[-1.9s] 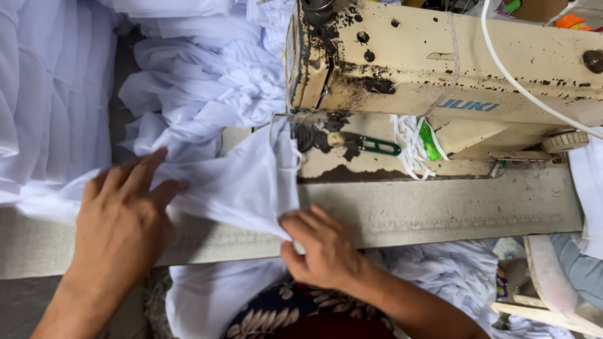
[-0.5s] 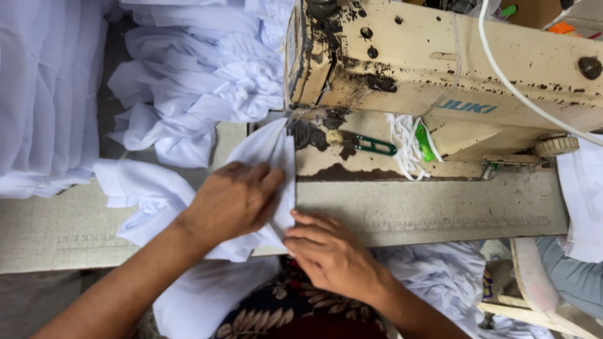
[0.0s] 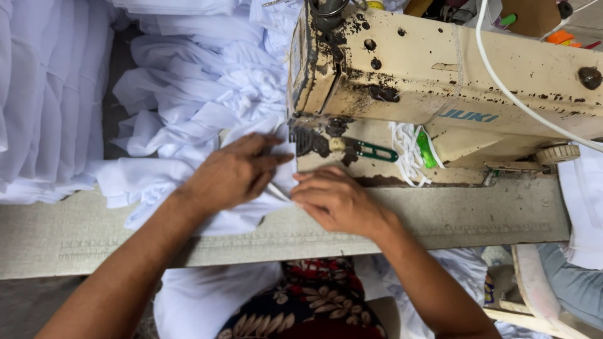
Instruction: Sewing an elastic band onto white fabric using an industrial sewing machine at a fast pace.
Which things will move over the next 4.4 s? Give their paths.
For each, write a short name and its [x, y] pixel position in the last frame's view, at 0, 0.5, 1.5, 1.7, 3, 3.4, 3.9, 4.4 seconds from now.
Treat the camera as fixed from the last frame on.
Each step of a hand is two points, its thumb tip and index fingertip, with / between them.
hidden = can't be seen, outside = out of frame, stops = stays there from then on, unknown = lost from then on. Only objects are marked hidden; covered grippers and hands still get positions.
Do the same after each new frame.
white fabric piece: [184, 177] [203, 160] [212, 186] [197, 187] [224, 192] [224, 197] [206, 171] [221, 170]
white elastic band: [277, 191] [265, 180] [293, 190] [280, 226] [298, 188] [283, 187] [281, 203] hidden
left hand: [275, 170]/[285, 162] [259, 194]/[260, 172] [291, 229]/[277, 229] [281, 204]/[301, 187] [300, 263]/[288, 272] [303, 276]/[297, 257] [283, 190]/[295, 176] [266, 227]/[253, 225]
right hand: [299, 203]/[291, 203] [285, 195]/[277, 168] [300, 250]/[293, 243] [294, 245]/[288, 243] [315, 233]/[311, 244] [305, 253]/[297, 248] [297, 221]/[287, 221] [304, 194]/[289, 174]

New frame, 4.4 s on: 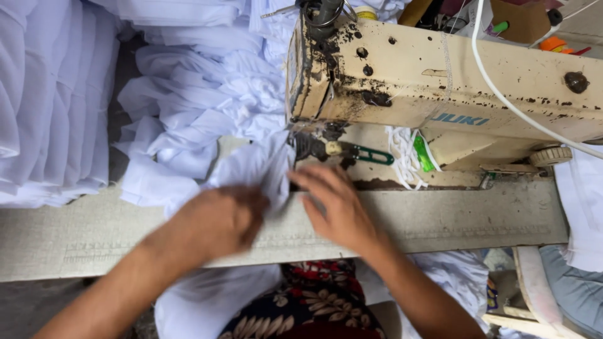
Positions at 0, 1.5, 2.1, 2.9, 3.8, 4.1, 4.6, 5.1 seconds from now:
white fabric piece: [221, 174] [203, 183] [207, 146] [191, 163] stops
white fabric piece: hidden hidden hidden [247, 268] outside outside [231, 321] [236, 317]
left hand: [264, 229]/[253, 228] [288, 200]/[293, 191] [231, 142]/[230, 131] [270, 261]/[258, 261] outside outside [238, 335]/[238, 288] [157, 329]/[173, 280]
right hand: [302, 197]/[287, 177] [293, 239]/[281, 235] [265, 270]/[250, 221] [269, 279]/[272, 260] outside/[176, 297] [222, 333]/[188, 299] [281, 321]/[267, 317] [317, 301]/[316, 296]

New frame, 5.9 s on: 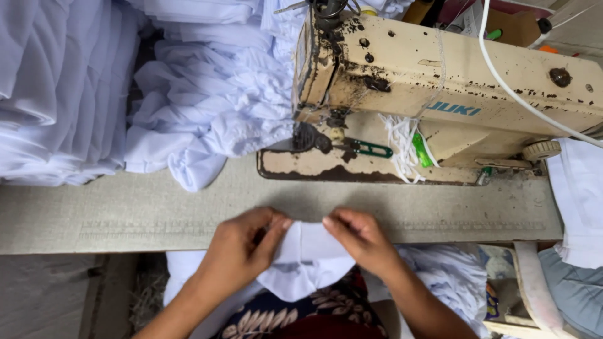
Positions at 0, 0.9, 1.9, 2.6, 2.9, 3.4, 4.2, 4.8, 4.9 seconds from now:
white fabric piece: [303, 259] [297, 201] [296, 201] [293, 189] stops
white elastic band: hidden hidden [362, 168] [354, 168] [340, 189] [264, 195] [302, 216] [304, 176] [305, 179]
left hand: [287, 226]/[287, 233] [283, 127]/[285, 121] [287, 263]/[295, 251] [282, 253]/[289, 239] [281, 228]/[280, 219] [147, 196]/[153, 183] [291, 215]/[291, 190] [292, 144]/[291, 143] [292, 151]/[291, 150]
right hand: [325, 223]/[327, 236] [357, 130]/[365, 134] [353, 183]/[350, 177] [347, 192]/[347, 190] [288, 224]/[286, 221] [370, 202]/[373, 196] [286, 222]/[291, 206] [303, 153]/[302, 149] [304, 157]/[302, 153]

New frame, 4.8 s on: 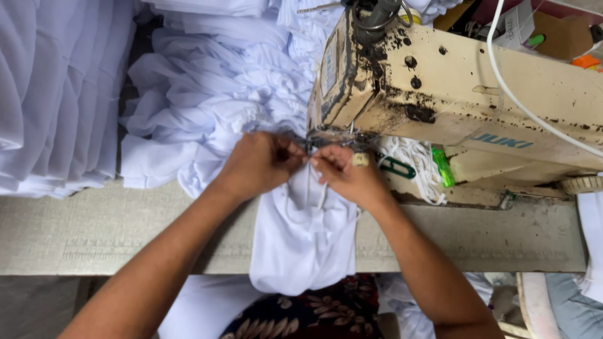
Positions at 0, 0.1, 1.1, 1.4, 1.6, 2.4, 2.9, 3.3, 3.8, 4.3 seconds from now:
white fabric piece: [303, 226] [303, 226] [304, 220] [303, 220] [304, 225] [315, 230] [276, 226] [269, 224] [266, 224] [281, 240]
green thread snips: [396, 167] [396, 167] [396, 167] [396, 167] [396, 167] [396, 167] [392, 154] [378, 163] [342, 160] [398, 166]
left hand: [305, 160]/[304, 156] [305, 168]/[304, 164] [289, 161]/[299, 156] [296, 153]/[300, 154] [299, 157]/[303, 153] [335, 184]/[325, 144] [304, 172]/[308, 164] [307, 168]/[313, 167] [308, 167]/[314, 168] [295, 206]/[297, 193]
right hand: [316, 167]/[314, 161] [316, 170]/[314, 165] [333, 163]/[311, 158] [329, 160]/[311, 152] [341, 162]/[326, 150] [461, 183]/[463, 183] [396, 156]/[398, 147] [372, 179]/[385, 164] [334, 164]/[346, 164] [323, 222]/[324, 190]

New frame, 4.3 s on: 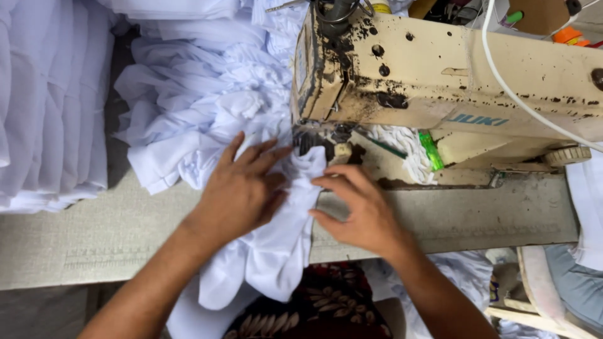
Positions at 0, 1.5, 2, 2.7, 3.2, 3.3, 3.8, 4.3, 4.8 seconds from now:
white fabric piece: [269, 231] [215, 217] [203, 206] [189, 191] [203, 199] [217, 193] [212, 201] [203, 195] [200, 176]
white elastic band: hidden [278, 199] [285, 224] [270, 184] [308, 198] [309, 192] [293, 188] [287, 215] hidden
left hand: [284, 199]/[285, 186] [290, 283]/[313, 254] [289, 199]/[305, 186] [266, 203]/[268, 180] [296, 202]/[301, 202] [303, 251]/[305, 251] [314, 237]/[287, 244] [285, 186]/[293, 173] [264, 160]/[266, 146]
right hand: [313, 211]/[311, 181] [310, 252]/[296, 240] [304, 240]/[297, 237] [284, 206]/[273, 173] [318, 238]/[316, 244] [321, 232]/[320, 239] [310, 250]/[302, 247] [305, 228]/[296, 228] [299, 170]/[289, 163]

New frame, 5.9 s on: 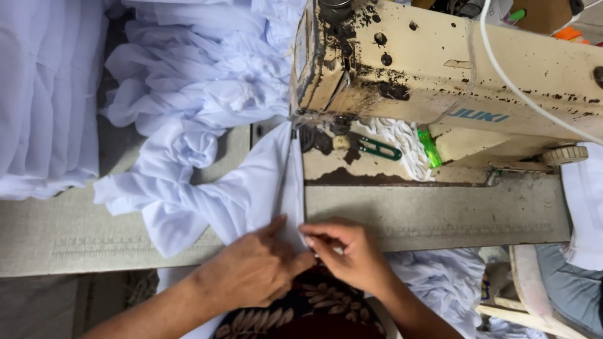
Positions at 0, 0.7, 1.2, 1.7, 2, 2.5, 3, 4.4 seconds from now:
white fabric piece: [221, 198] [190, 181] [212, 182] [193, 182] [187, 171] [195, 184] [192, 150] [189, 148]
white elastic band: [283, 184] [280, 186] [285, 174] [285, 203] [284, 205] [281, 207] hidden hidden
left hand: [293, 279]/[312, 255] [280, 168]/[289, 163] [285, 269]/[269, 272] [287, 180]/[300, 170] [259, 167]/[279, 168] [284, 186]/[294, 173] [252, 125]/[257, 119] [206, 268]/[217, 261]
right hand: [309, 245]/[300, 229] [298, 200]/[288, 200] [298, 242]/[294, 244] [295, 224]/[290, 218] [294, 177]/[285, 171] [295, 228]/[288, 223] [257, 217]/[245, 167] [266, 259]/[268, 248]

